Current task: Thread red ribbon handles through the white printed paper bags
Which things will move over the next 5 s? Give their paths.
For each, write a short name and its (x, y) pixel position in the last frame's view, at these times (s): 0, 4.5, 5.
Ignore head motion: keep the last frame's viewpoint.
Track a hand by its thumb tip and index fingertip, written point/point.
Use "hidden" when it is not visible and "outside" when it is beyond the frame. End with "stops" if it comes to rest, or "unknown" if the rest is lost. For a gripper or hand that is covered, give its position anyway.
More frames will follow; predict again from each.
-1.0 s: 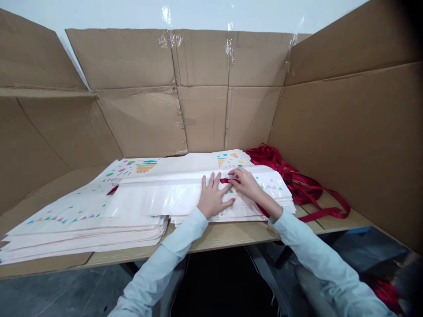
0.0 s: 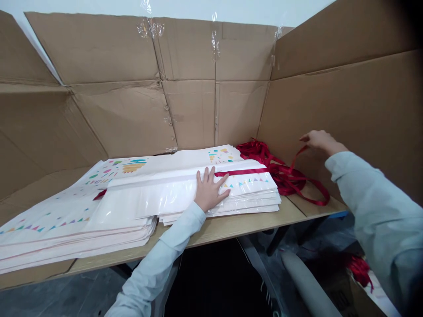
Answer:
red ribbon: (239, 173) (211, 169) (217, 195)
thin metal threading rod: hidden (271, 118) (275, 152)
left hand: (229, 191)/(228, 176) (187, 117)/(182, 113) (198, 158)/(195, 154)

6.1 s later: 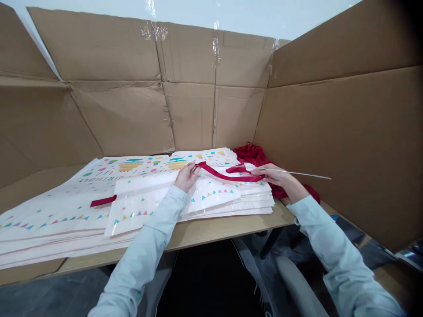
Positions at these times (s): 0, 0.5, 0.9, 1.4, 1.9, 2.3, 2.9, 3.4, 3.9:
red ribbon: (230, 178) (237, 181) (230, 194) (231, 194) (233, 182) (233, 198) (230, 209) (209, 221) (216, 224)
thin metal threading rod: (268, 170) (275, 191) (275, 196) (277, 199) (274, 197) (274, 199) (256, 199) (269, 193) (293, 200)
left hand: (195, 164)/(191, 162) (191, 168)/(189, 165) (192, 168)/(189, 166) (192, 168)/(190, 167) (192, 168)/(189, 166) (192, 168)/(190, 167) (185, 166)/(183, 165) (199, 163)/(196, 162) (211, 167)/(208, 162)
right hand: (253, 172)/(253, 172) (249, 170)/(249, 170) (244, 176)/(246, 165) (246, 175)/(246, 170) (248, 178)/(259, 180) (250, 186)/(245, 181) (236, 204)/(228, 200) (224, 192)/(227, 194) (226, 175)/(223, 176)

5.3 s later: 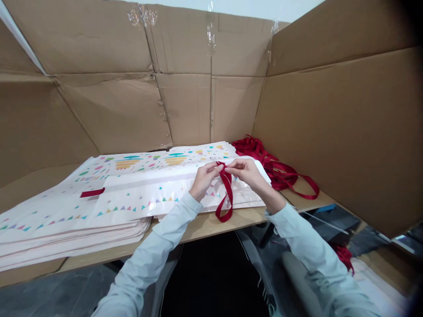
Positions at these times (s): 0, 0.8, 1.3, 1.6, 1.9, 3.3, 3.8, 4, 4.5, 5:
thin metal threading rod: (284, 201) (297, 155) (283, 157) (274, 158) (276, 154) (264, 173) (270, 170) (270, 171) (280, 171) (280, 171)
left hand: (224, 167)/(225, 167) (209, 182)/(207, 169) unknown

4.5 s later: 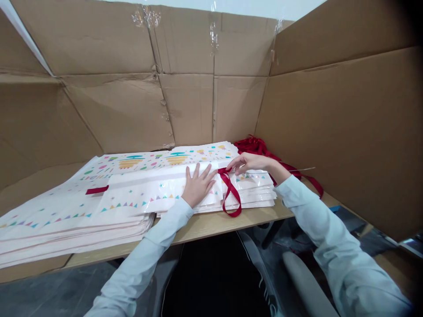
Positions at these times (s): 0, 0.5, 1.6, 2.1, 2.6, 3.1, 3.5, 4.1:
red ribbon: (230, 186) (230, 186) (229, 187) (227, 186) (227, 186) (227, 186) (228, 184) (236, 173)
thin metal threading rod: (288, 171) (288, 171) (288, 171) (288, 171) (262, 166) (254, 163) stops
right hand: (235, 175)/(226, 172) (227, 168)/(225, 171) (212, 158)/(209, 160) (223, 161)/(220, 159) (250, 169)/(248, 172) (228, 169)/(227, 172) (235, 175)/(231, 172) (257, 163)/(253, 162)

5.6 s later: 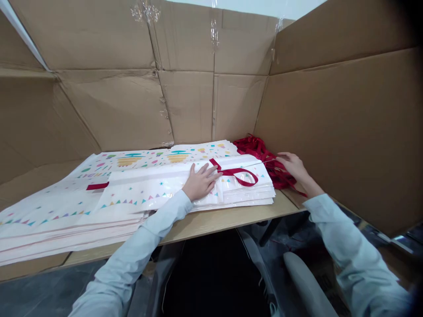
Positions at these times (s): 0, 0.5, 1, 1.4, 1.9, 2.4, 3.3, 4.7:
white printed paper bag: (164, 186) (165, 187) (163, 189) (161, 188) (161, 189) (169, 188) (196, 183) (196, 182)
red ribbon: (238, 173) (231, 174) (227, 173) (221, 171) (218, 170) (222, 165) hidden (131, 182)
thin metal threading rod: (271, 161) (266, 162) (243, 167) hidden hidden hidden hidden (122, 185)
left hand: (215, 182)/(222, 174) (214, 183)/(222, 173) (215, 183)/(222, 173) (214, 183)/(222, 172) (215, 183)/(219, 168) (222, 180)/(223, 165) unknown
right hand: (275, 158)/(275, 155) (280, 158)/(280, 157) (249, 166)/(246, 167) (228, 169)/(226, 170) (223, 169)/(222, 173) (229, 177)/(224, 170) (237, 173)/(235, 165) (237, 173)/(235, 164)

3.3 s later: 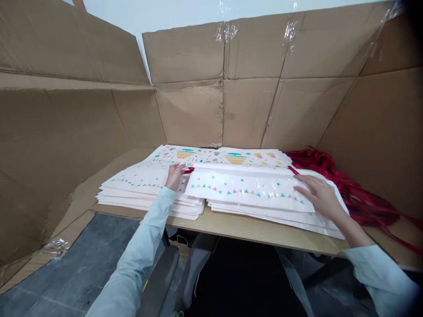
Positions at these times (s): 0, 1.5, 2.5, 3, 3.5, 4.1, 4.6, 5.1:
thin metal threading rod: hidden (188, 172) (178, 168) (173, 166) (172, 174) (172, 183) stops
right hand: (298, 186)/(295, 177) (298, 187)/(295, 177) (298, 185)/(297, 172) (297, 186)/(297, 171) (297, 186)/(299, 170) (296, 185)/(301, 169) (304, 176)/(308, 169) (308, 176)/(306, 170)

